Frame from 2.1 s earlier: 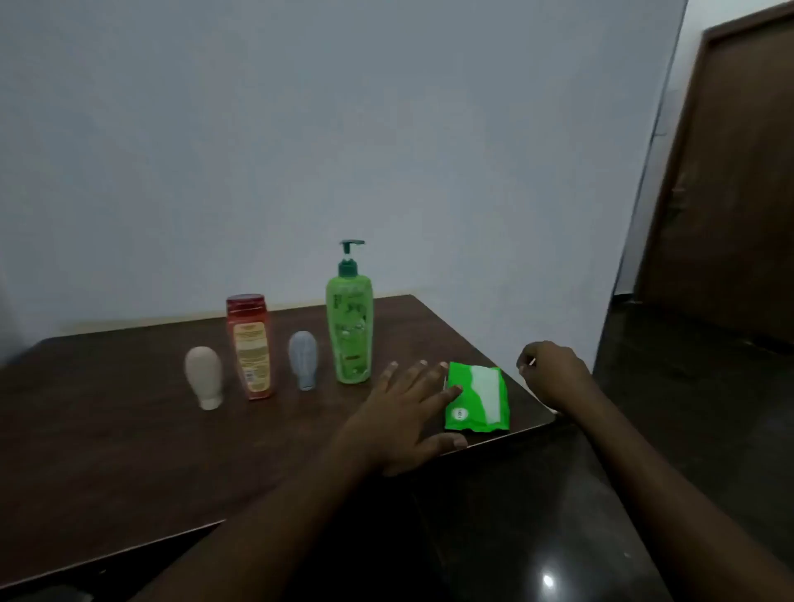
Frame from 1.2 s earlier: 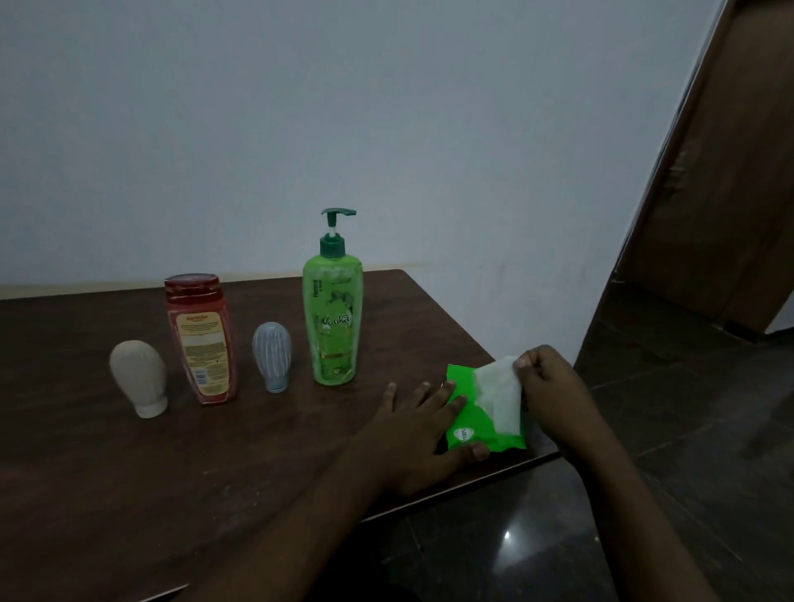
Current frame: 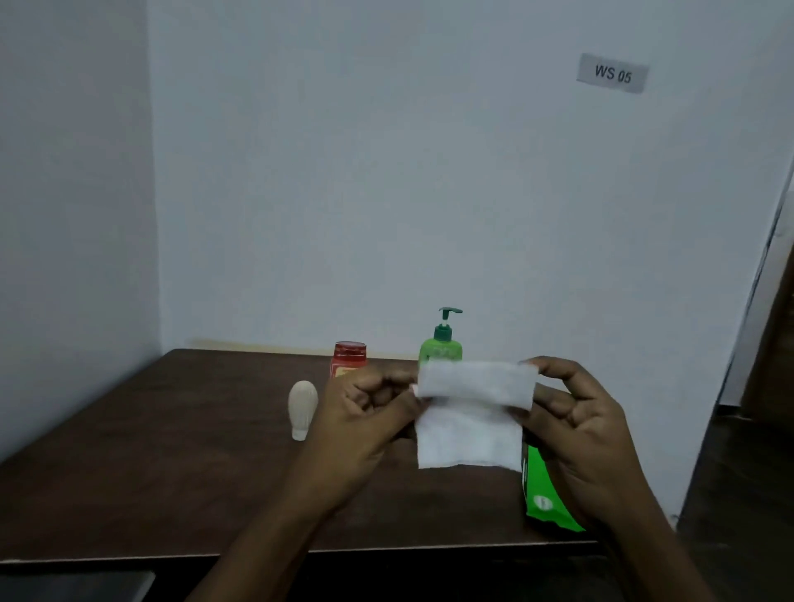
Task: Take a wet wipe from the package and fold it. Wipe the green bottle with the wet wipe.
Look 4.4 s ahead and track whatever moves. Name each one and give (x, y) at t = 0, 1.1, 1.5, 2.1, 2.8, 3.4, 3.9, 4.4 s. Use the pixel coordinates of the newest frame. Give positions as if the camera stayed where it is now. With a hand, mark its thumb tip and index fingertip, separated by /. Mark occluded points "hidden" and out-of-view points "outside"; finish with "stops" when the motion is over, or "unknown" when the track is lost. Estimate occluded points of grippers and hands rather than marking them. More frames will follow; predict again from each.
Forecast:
white wet wipe: (471, 415) (445, 456) (437, 455) (433, 463) (450, 462) (458, 515) (482, 503) (501, 494)
green pump bottle: (440, 350) (440, 350) (440, 350) (440, 350) (440, 350) (440, 350) (441, 383) (450, 393)
left hand: (421, 398)/(431, 384) (432, 405)/(446, 407) (432, 417)/(412, 394) (418, 453)/(400, 406) (425, 432)/(407, 381) (435, 464)/(426, 412) (454, 329)/(421, 285) (439, 338)/(401, 281)
right hand: (516, 408)/(520, 379) (480, 400)/(446, 413) (445, 434)/(439, 440) (447, 452)/(438, 444) (492, 450)/(480, 455) (461, 511)/(444, 499) unknown

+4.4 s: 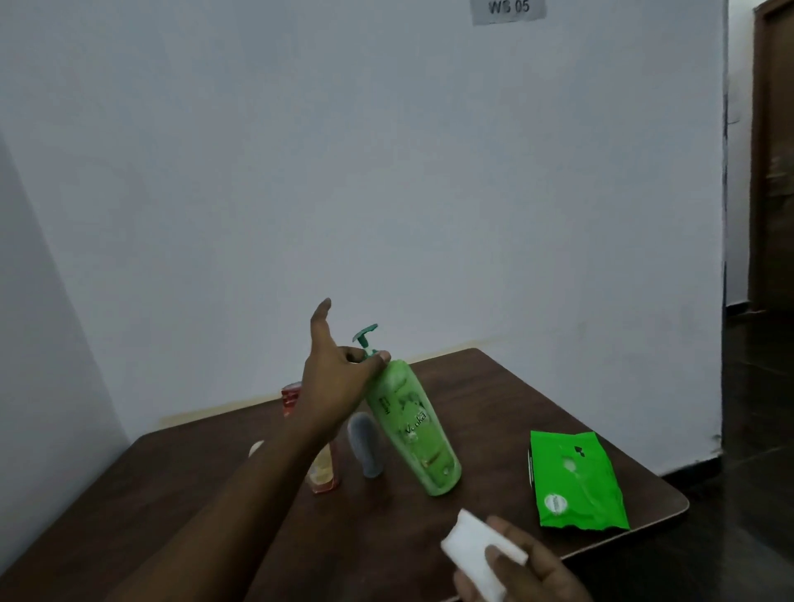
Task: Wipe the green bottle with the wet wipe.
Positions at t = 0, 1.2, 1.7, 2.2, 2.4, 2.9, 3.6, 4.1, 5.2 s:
white wet wipe: (478, 550) (286, 563) (306, 546) (304, 544) (296, 576) (332, 559) (348, 543) (308, 595) (379, 530)
green pump bottle: (411, 420) outside outside outside outside outside outside outside outside
left hand: (382, 360)/(323, 308) outside outside outside outside/(220, 575) outside/(204, 539) outside/(187, 545) outside/(181, 545) outside/(186, 546)
right hand: (477, 551)/(474, 511) outside/(286, 555) (333, 577)/(306, 539) outside/(294, 550) outside/(301, 570) outside/(331, 567) outside/(336, 551) outside (399, 591)/(381, 531)

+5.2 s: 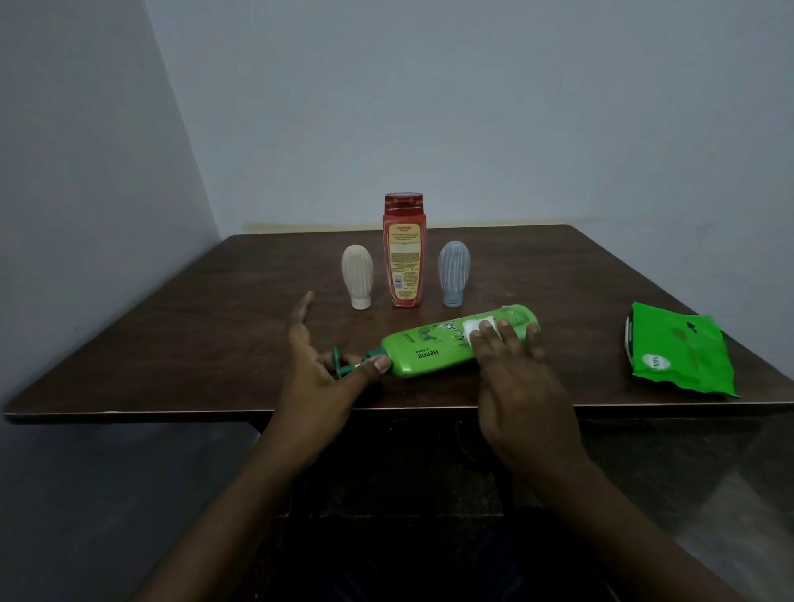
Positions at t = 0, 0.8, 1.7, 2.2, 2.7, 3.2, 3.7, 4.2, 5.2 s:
white wet wipe: (479, 328) (500, 323) (432, 345) (450, 311) (524, 292) (430, 306) (400, 312) (533, 297) (519, 296)
left hand: (383, 361)/(308, 290) (383, 361)/(314, 291) (384, 370)/(315, 284) (396, 370)/(339, 278) (406, 376)/(354, 288) (400, 377)/(354, 287) (396, 376)/(351, 288) (399, 374)/(355, 288) (397, 365)/(358, 297)
right hand: (489, 378)/(480, 330) (496, 382)/(489, 331) (457, 399)/(432, 345) (462, 368)/(438, 311) (531, 332)/(524, 312) (466, 338)/(435, 295) (429, 354)/(399, 305) (548, 316)/(526, 293) (539, 328)/(515, 292)

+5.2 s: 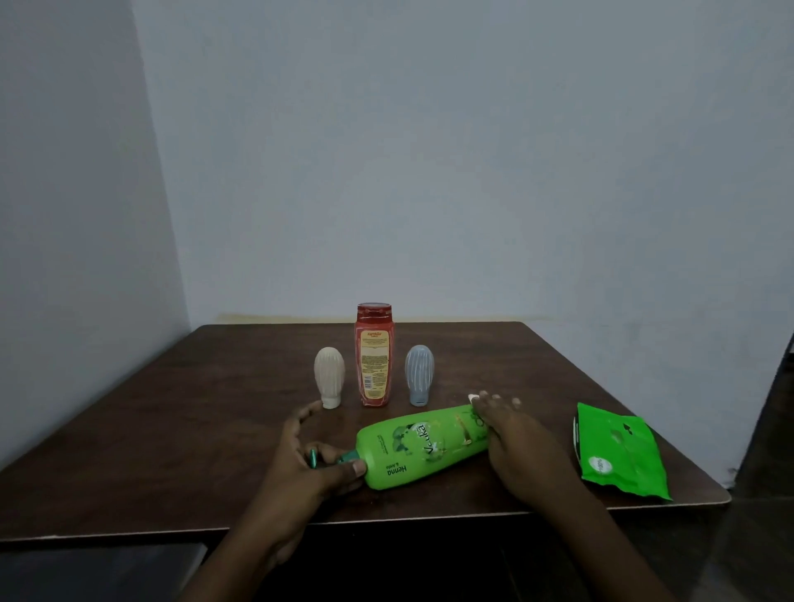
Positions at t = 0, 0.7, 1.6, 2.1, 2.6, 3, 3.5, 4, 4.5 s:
white wet wipe: (476, 398) (471, 396) (481, 405) (478, 416) (445, 436) (473, 387) (355, 425) (363, 458) (373, 499)
left hand: (365, 474)/(328, 403) (365, 486)/(329, 404) (367, 481)/(330, 403) (365, 486)/(330, 399) (365, 482)/(320, 397) (370, 477)/(320, 398) (366, 472)/(322, 397) (366, 469)/(311, 391) (357, 462)/(299, 396)
right hand: (496, 430)/(473, 394) (480, 429)/(463, 389) (498, 448)/(478, 413) (491, 428)/(474, 415) (448, 465)/(433, 434) (490, 385)/(470, 363) (367, 472)/(339, 435) (384, 441)/(362, 411) (412, 516)/(380, 477)

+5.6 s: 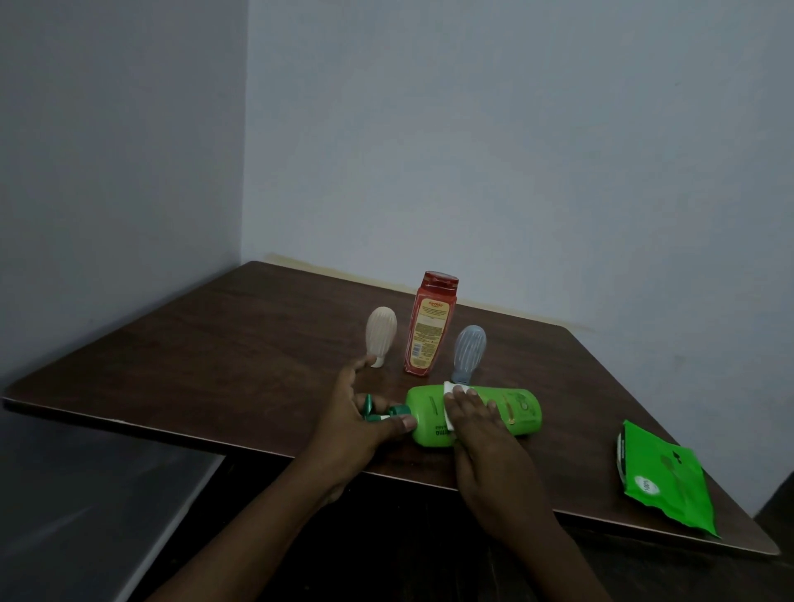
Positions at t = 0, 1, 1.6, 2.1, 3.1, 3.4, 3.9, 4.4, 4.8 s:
white wet wipe: (453, 397) (488, 389) (502, 386) (523, 390) (525, 384) (576, 361) (575, 363) (487, 390) (442, 385)
green pump bottle: (463, 415) (462, 424) (459, 408) (451, 408) (513, 382) (486, 349) (474, 404) (462, 412) (466, 411)
left hand: (413, 427)/(376, 357) (412, 440)/(374, 358) (406, 417)/(371, 350) (398, 412)/(365, 355) (488, 360)/(440, 240) (488, 304)/(426, 208) (444, 418)/(390, 356) (413, 428)/(392, 379) (411, 430)/(382, 397)
right hand: (454, 442)/(444, 391) (474, 437)/(471, 387) (498, 431)/(496, 386) (524, 421)/(515, 382) (535, 383)/(519, 366) (595, 369)/(581, 349) (589, 367)/(576, 352) (492, 420)/(484, 383) (471, 414)/(449, 370)

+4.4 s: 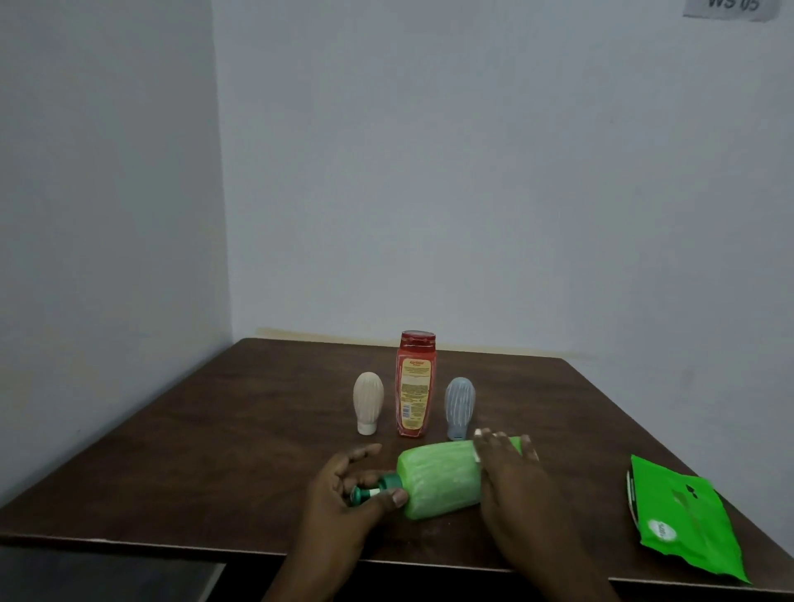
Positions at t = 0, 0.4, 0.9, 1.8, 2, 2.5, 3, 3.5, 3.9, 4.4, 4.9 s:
white wet wipe: (479, 447) (429, 451) (399, 460) (460, 446) (518, 435) (402, 454) (412, 487) (461, 450) (528, 417) (455, 452) (456, 470)
left hand: (406, 504)/(379, 452) (404, 506)/(371, 474) (401, 501)/(371, 463) (402, 504)/(372, 457) (401, 503)/(371, 452) (400, 503)/(377, 448) (398, 497)/(371, 447) (396, 490)/(368, 446) (392, 492)/(361, 446) (393, 487)/(361, 444) (389, 484)/(359, 444)
right hand: (489, 480)/(475, 439) (462, 478)/(435, 434) (421, 495)/(391, 444) (487, 459)/(464, 426) (529, 451)/(512, 430) (421, 493)/(397, 445) (432, 550)/(409, 492) (483, 455)/(461, 433) (547, 437)/(539, 414) (484, 457)/(457, 434) (466, 516)/(437, 475)

